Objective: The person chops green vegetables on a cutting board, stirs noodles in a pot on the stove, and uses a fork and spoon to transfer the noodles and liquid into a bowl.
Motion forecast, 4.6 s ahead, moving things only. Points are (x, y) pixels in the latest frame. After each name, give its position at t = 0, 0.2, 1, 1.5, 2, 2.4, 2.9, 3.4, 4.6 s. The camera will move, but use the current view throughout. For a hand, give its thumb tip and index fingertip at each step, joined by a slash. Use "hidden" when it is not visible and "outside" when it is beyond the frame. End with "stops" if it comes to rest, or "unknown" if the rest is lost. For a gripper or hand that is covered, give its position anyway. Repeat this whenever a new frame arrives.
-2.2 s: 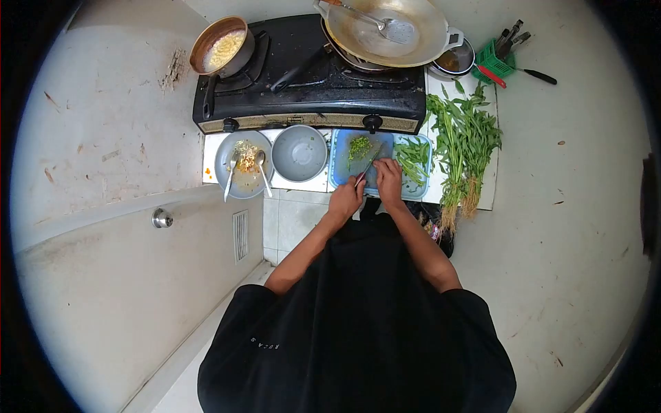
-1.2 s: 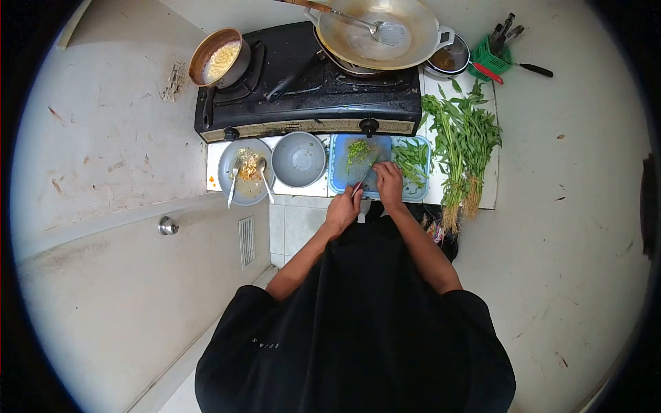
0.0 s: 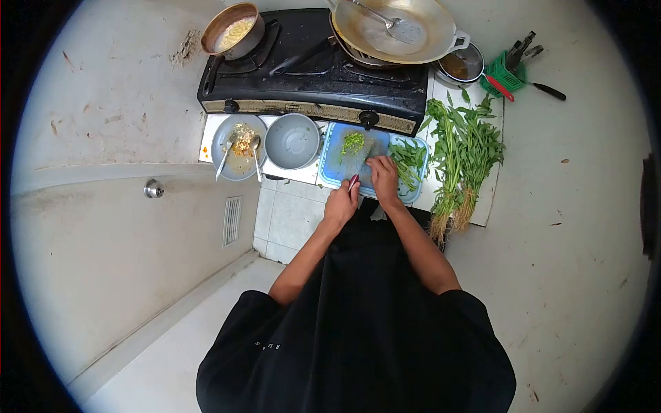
red-handled kitchen knife: (360, 167) (362, 165) (360, 172) (358, 178) (358, 169) (362, 169) (356, 181) (357, 173) (363, 172)
left hand: (356, 182)/(349, 184) (359, 177)/(352, 179) (356, 184)/(349, 186) (354, 191)/(346, 195) (355, 181)/(347, 184) (359, 182)/(352, 184) (351, 195)/(344, 198) (355, 184)/(346, 188) (359, 184)/(353, 184)

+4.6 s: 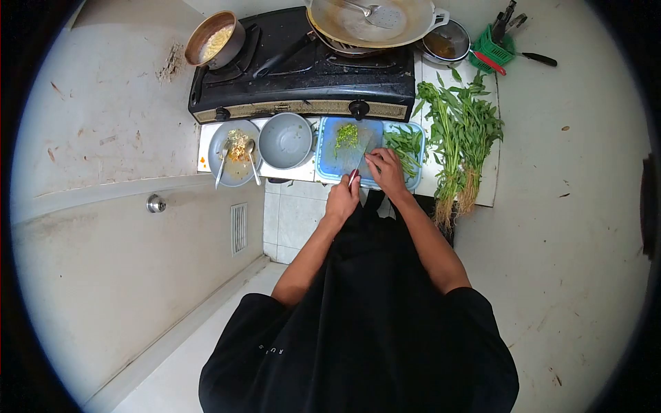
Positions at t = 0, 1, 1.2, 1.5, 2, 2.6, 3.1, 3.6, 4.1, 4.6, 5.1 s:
left hand: (357, 176)/(351, 177) (357, 176)/(349, 179) (355, 175)/(348, 180) (354, 180)/(347, 186) (352, 182)/(346, 188) (354, 182)/(346, 186) (353, 191)/(345, 195) (358, 181)/(352, 184) (360, 177)/(353, 180) (347, 175)/(340, 182) (352, 187)/(346, 192)

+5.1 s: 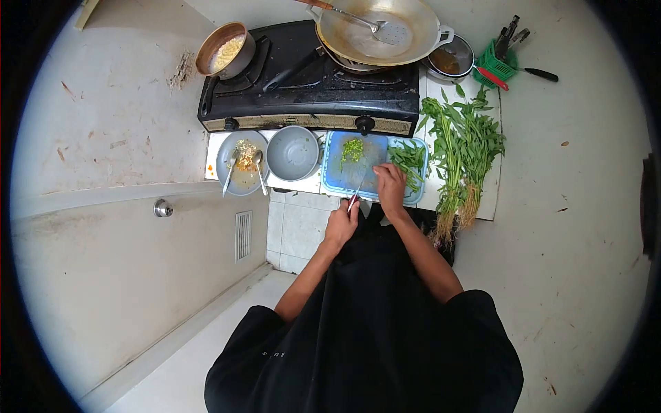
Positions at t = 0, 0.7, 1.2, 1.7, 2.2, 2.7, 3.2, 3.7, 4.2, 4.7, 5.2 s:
red-handled kitchen knife: (358, 188) (353, 173) (359, 169) (333, 165) (246, 167) stops
metal fork: (229, 171) (229, 171) (229, 171) (229, 171) (229, 171) (236, 173) (222, 169) (215, 158) (170, 133) (181, 61) (190, 60)
metal spoon: (259, 169) (259, 169) (259, 169) (259, 169) (259, 169) (258, 169) (244, 165) (241, 158) (214, 132) (195, 34) (220, 38)
left hand: (357, 200)/(351, 205) (352, 187)/(343, 190) (359, 183)/(353, 178) (334, 178)/(331, 166) (221, 182)/(219, 177) (228, 191)/(217, 180) (214, 185)/(209, 171) (208, 170)/(209, 161) (156, 134)/(160, 128) (159, 62)/(165, 62) (170, 48)/(175, 51)
right hand: (376, 171)/(375, 167) (398, 174)/(398, 171) (384, 178)/(381, 175) (343, 173)/(340, 167) (257, 198)/(261, 182) (256, 188)/(267, 173) (245, 182)/(247, 175) (243, 171)/(239, 162) (222, 128)/(222, 126) (191, 24)/(196, 21) (213, 24)/(221, 24)

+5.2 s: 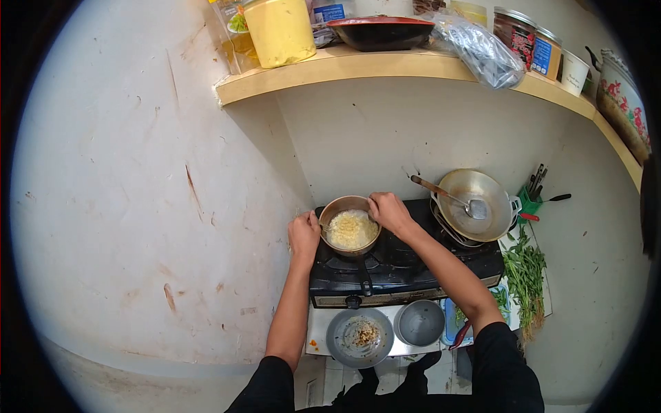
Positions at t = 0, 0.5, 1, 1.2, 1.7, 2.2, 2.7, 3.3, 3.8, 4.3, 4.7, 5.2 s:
metal fork: (324, 228) (329, 228) (346, 223) (346, 231) (332, 229) (336, 215) (330, 236) (336, 221) (329, 222) (331, 229) (325, 229) (325, 229)
left hand: (312, 209)/(312, 214) (317, 215)/(317, 217) (335, 213)/(336, 214) (337, 218)/(335, 221) (321, 217)/(319, 218) (319, 209)/(320, 211) (315, 216)/(314, 221) (323, 210)/(323, 212) (319, 212)/(320, 212) (315, 220)/(316, 222) (311, 214)/(310, 218) (315, 218)/(314, 224)
right hand: (370, 198)/(374, 200) (367, 208)/(370, 209) (368, 202)/(372, 204) (370, 203)/(373, 205) (365, 210)/(366, 210) (367, 198)/(370, 202) (372, 207)/(375, 208) (367, 206)/(370, 209) (370, 209)/(372, 209) (370, 212)/(372, 215) (374, 207)/(375, 208) (373, 216)/(374, 214)

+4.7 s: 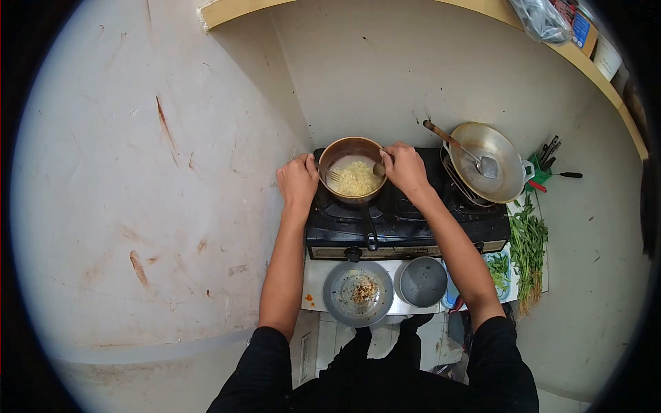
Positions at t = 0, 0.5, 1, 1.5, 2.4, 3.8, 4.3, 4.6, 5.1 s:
left hand: (311, 155)/(309, 160) (315, 160)/(314, 167) (323, 167)/(325, 169) (312, 155)/(316, 158) (314, 158)/(313, 161) (322, 157)/(323, 159) (317, 150)/(318, 156) (319, 153)/(318, 159) (323, 163)/(326, 163)

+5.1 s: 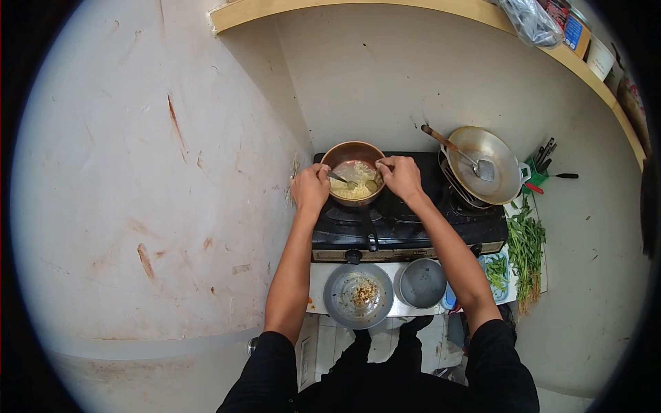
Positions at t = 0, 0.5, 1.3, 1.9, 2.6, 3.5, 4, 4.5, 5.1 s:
metal fork: (340, 179) (334, 181) (339, 172) (331, 182) (333, 178) (332, 175) (316, 201) (322, 295) (340, 302)
metal spoon: (375, 180) (372, 183) (372, 174) (372, 183) (373, 175) (370, 177) (412, 204) (384, 287) (379, 295)
left hand: (324, 166)/(327, 167) (325, 165)/(322, 167) (328, 165)/(328, 167) (322, 170)/(322, 171) (317, 171)/(320, 171) (321, 181)/(322, 176) (294, 228)/(297, 222) (316, 309)/(313, 300) (336, 326)/(336, 317)
right hand: (380, 162)/(380, 160) (374, 166)/(373, 164) (377, 166)/(374, 161) (376, 169)/(375, 165) (380, 155)/(382, 157) (383, 179)/(379, 172) (431, 225)/(430, 215) (393, 306)/(390, 299) (386, 316)/(379, 305)

